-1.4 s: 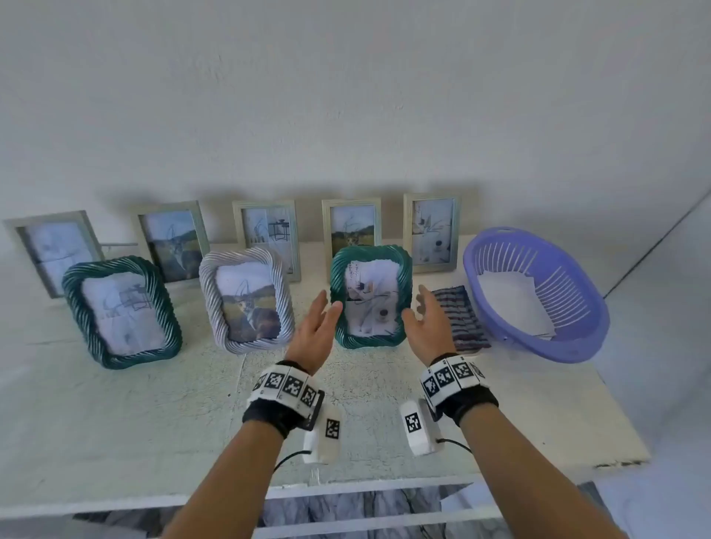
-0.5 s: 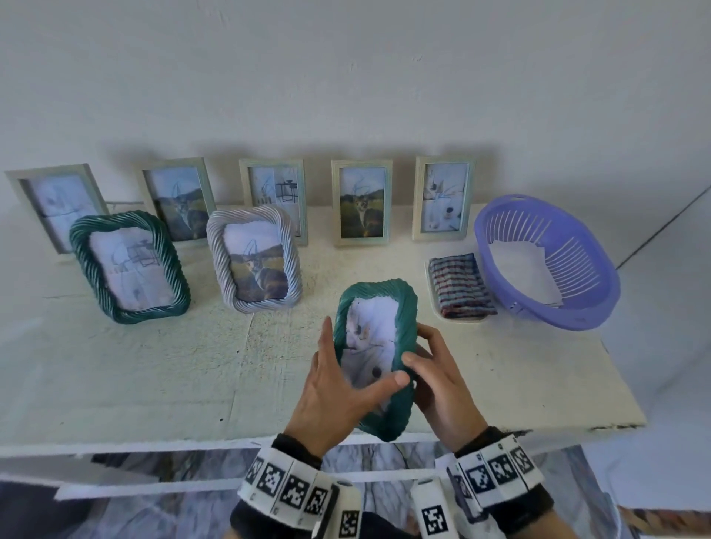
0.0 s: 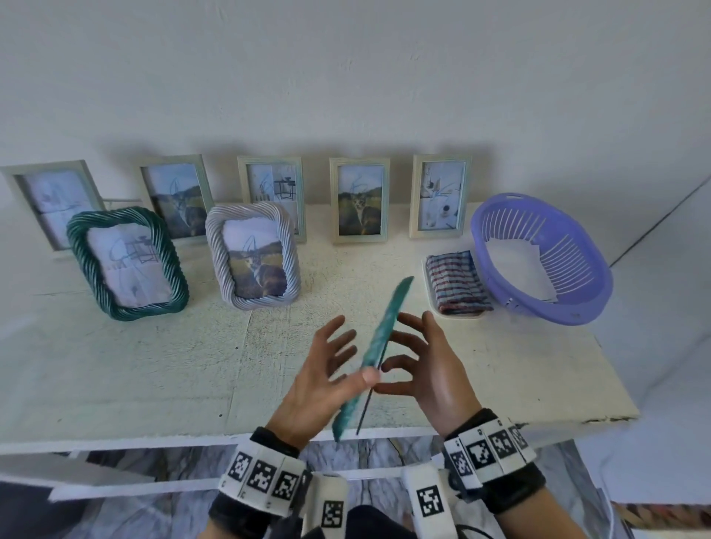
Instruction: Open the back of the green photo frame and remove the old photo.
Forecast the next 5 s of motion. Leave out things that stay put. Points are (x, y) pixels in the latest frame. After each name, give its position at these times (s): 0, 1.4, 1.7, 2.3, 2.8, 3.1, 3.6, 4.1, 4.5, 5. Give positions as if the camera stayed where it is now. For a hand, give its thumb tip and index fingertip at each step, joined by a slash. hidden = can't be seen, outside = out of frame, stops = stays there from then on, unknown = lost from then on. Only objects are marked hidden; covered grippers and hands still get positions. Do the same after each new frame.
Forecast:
green rope-pattern photo frame: (374, 356) (368, 382) stops
brown cardboard frame backing: (377, 365) (368, 382) (369, 382) (367, 382) (368, 382) (368, 382) (368, 384) (367, 383) (365, 382) (373, 370)
left hand: (375, 380)/(349, 316) (326, 371)/(321, 375) (328, 351)/(320, 353) (340, 331)/(327, 333) (361, 387)/(339, 343) (362, 396)/(338, 348) (362, 397)/(335, 345) (344, 417)/(335, 353) (331, 417)/(337, 380) (332, 418)/(337, 381)
right hand: (422, 315)/(393, 315) (409, 354)/(395, 334) (388, 369)/(387, 343) (382, 399)/(384, 378) (396, 400)/(391, 384) (423, 416)/(398, 422) (419, 407)/(405, 405) (405, 406)/(385, 400) (358, 403)/(382, 407) (377, 377)/(380, 358)

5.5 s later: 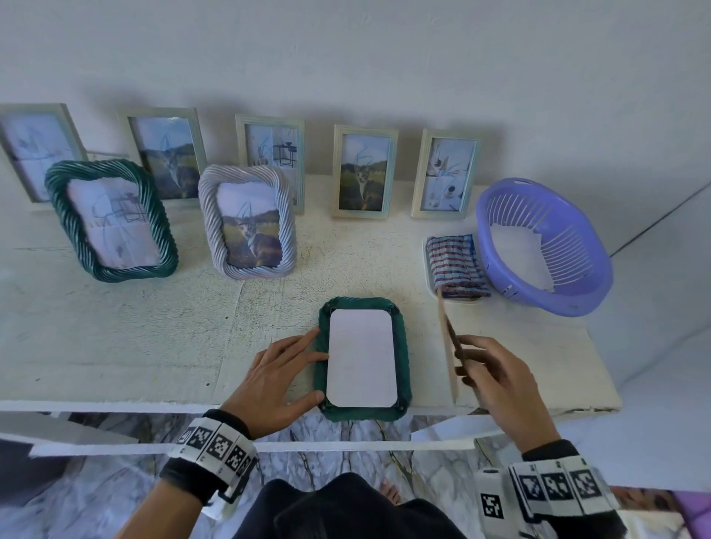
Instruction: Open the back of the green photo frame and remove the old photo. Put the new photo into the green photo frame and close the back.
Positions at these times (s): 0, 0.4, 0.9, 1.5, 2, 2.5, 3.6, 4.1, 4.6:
old photo of a white interior: (361, 358) (361, 358) (361, 357) (362, 341) (415, 322) (493, 351) (528, 329) stops
new photo of a deer: (521, 257) (521, 257) (521, 257) (521, 257) (521, 257) (521, 257) (521, 257) (521, 257) (516, 277)
purple plastic basket: (544, 247) (544, 247) (544, 247) (544, 247) (544, 247) (544, 247) (553, 260) (548, 263) (540, 265)
left hand: (323, 394)/(329, 356) (323, 394)/(329, 355) (323, 395)/(329, 355) (332, 393)/(329, 356) (333, 393)/(334, 356) (351, 351)/(348, 316) (506, 303)/(512, 293) (517, 298)/(501, 289) (509, 301)/(502, 289)
right hand: (471, 361)/(455, 345) (439, 372)/(440, 355) (366, 405)/(369, 386) (378, 378)/(370, 374) (433, 354)/(427, 354) (527, 375)/(522, 364) (549, 348)/(540, 337) (576, 246)/(567, 235) (518, 261)/(516, 237)

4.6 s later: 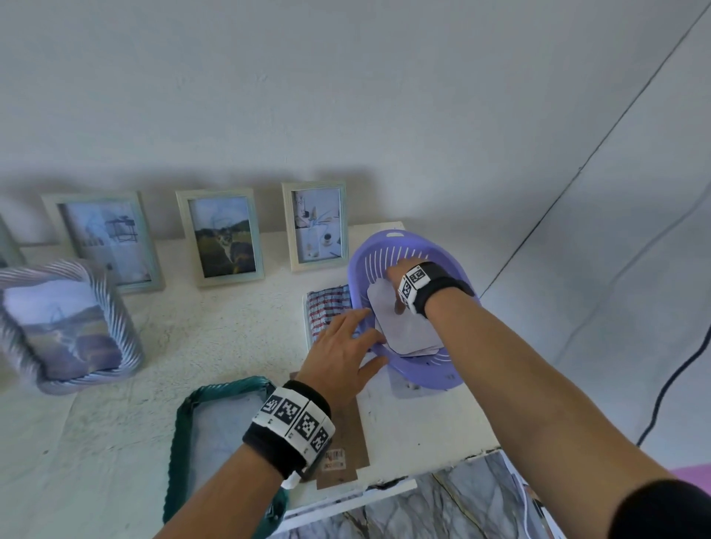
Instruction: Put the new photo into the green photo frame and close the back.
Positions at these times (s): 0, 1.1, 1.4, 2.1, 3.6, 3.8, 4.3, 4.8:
brown cardboard frame backing: (337, 433) (337, 433) (337, 433) (337, 433) (337, 433) (337, 433) (328, 432) (225, 472)
new photo of a deer: (401, 319) (401, 296) (351, 295) (177, 474) outside outside outside outside
left hand: (383, 358)/(378, 343) (368, 340)/(372, 321) (306, 309)/(306, 281) (190, 455)/(193, 454) (190, 475)/(184, 448) stops
right hand: (400, 303)/(396, 276) (423, 249)/(411, 251) (397, 231)/(387, 231) (264, 434)/(262, 423) (258, 449)/(258, 421) (260, 444)/(265, 420) (316, 438)/(353, 416) (202, 478)/(251, 444)

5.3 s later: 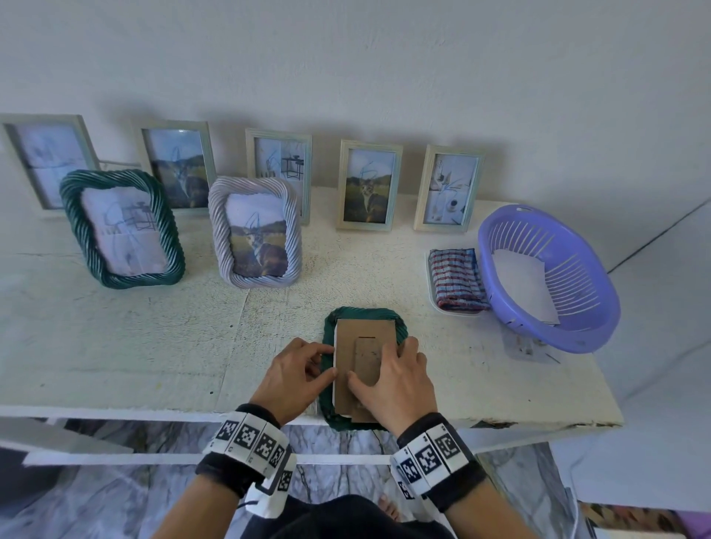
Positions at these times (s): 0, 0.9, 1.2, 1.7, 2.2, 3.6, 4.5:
left hand: (335, 366)/(334, 346) (358, 399)/(366, 379) (357, 406)/(365, 386) (356, 405)/(365, 385) (356, 406)/(364, 386) (322, 418)/(332, 407) (370, 371)/(370, 343)
right hand: (348, 371)/(383, 349) (403, 410)/(401, 411) (403, 418)/(407, 417) (402, 419)/(405, 417) (400, 413)/(403, 413) (378, 430)/(376, 402) (396, 347)/(395, 328)

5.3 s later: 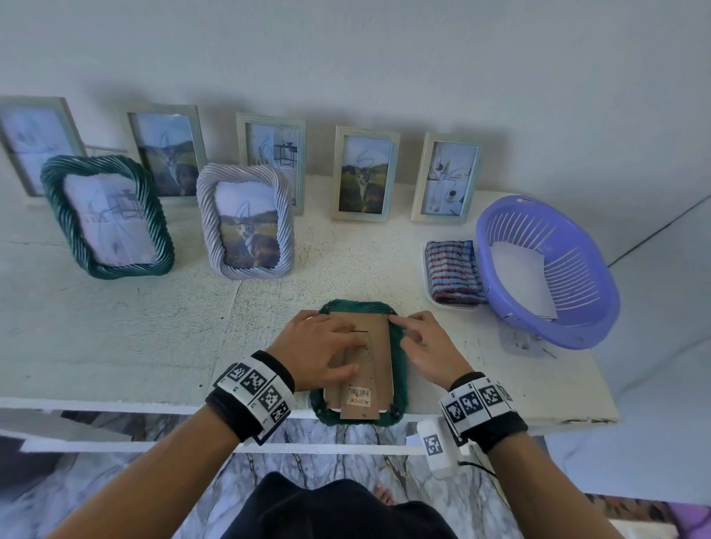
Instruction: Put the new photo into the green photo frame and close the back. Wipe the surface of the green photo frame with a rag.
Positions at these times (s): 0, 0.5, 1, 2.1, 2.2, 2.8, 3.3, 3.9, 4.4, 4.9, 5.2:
green rope-pattern photo frame: (359, 362) (359, 363) (359, 363) (357, 364) (358, 363) (345, 361) (391, 345) (360, 355) stops
new photo of a deer: hidden hidden hidden hidden hidden hidden (386, 343) (360, 353) (361, 352) (359, 352) (356, 356)
striped rag: (454, 272) (454, 272) (454, 272) (454, 272) (454, 272) (454, 272) (454, 272) (454, 272) (450, 264) (430, 263) (373, 314)
left hand: (357, 365)/(365, 343) (356, 362)/(365, 341) (356, 363)/(365, 342) (324, 324)/(325, 310) (324, 324)/(325, 310) (305, 332)/(299, 317) (352, 336)/(359, 325) (326, 366)/(327, 336) (327, 366)/(328, 337) (325, 362)/(328, 338) (327, 357)/(330, 313)
right hand: (403, 337)/(388, 317) (393, 314)/(390, 311) (390, 312)/(390, 313) (370, 362)/(369, 332) (370, 362)/(369, 332) (364, 363)/(362, 333) (418, 342)/(408, 330) (402, 356)/(404, 358) (432, 275)/(445, 253) (434, 277)/(425, 258) (380, 339)/(374, 315)

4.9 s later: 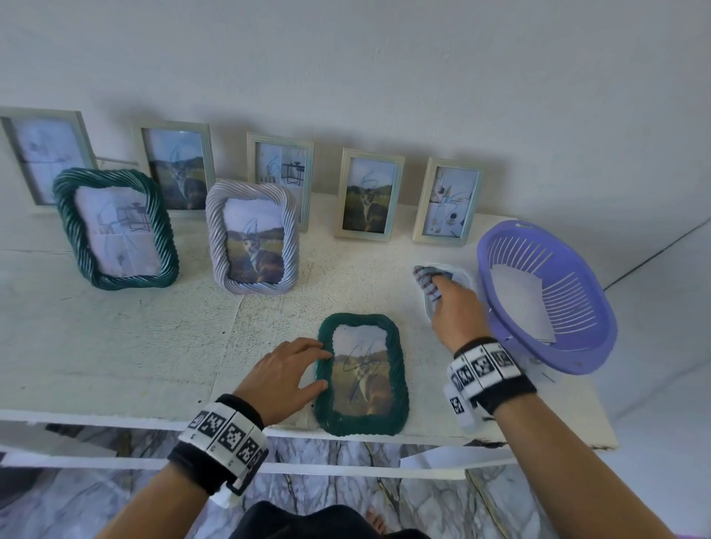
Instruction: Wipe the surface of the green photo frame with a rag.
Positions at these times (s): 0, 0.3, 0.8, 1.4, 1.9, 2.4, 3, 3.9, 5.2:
striped rag: (432, 283) (376, 333) (360, 344) (364, 360) (370, 352) (369, 350) (364, 342) (371, 350) (352, 380)
left hand: (327, 381)/(330, 355) (329, 375)/(333, 330) (331, 393)/(340, 331) (332, 393)/(340, 331) (332, 393)/(340, 332) (331, 394)/(339, 334) (331, 395)/(339, 334) (333, 412)/(339, 330) (335, 413)/(337, 319)
right hand: (436, 297)/(427, 278) (381, 358)/(376, 333) (364, 381)/(353, 354) (383, 398)/(363, 375) (388, 385)/(366, 359) (390, 382)/(369, 353) (378, 371)/(364, 354) (390, 393)/(374, 369) (369, 431)/(351, 404)

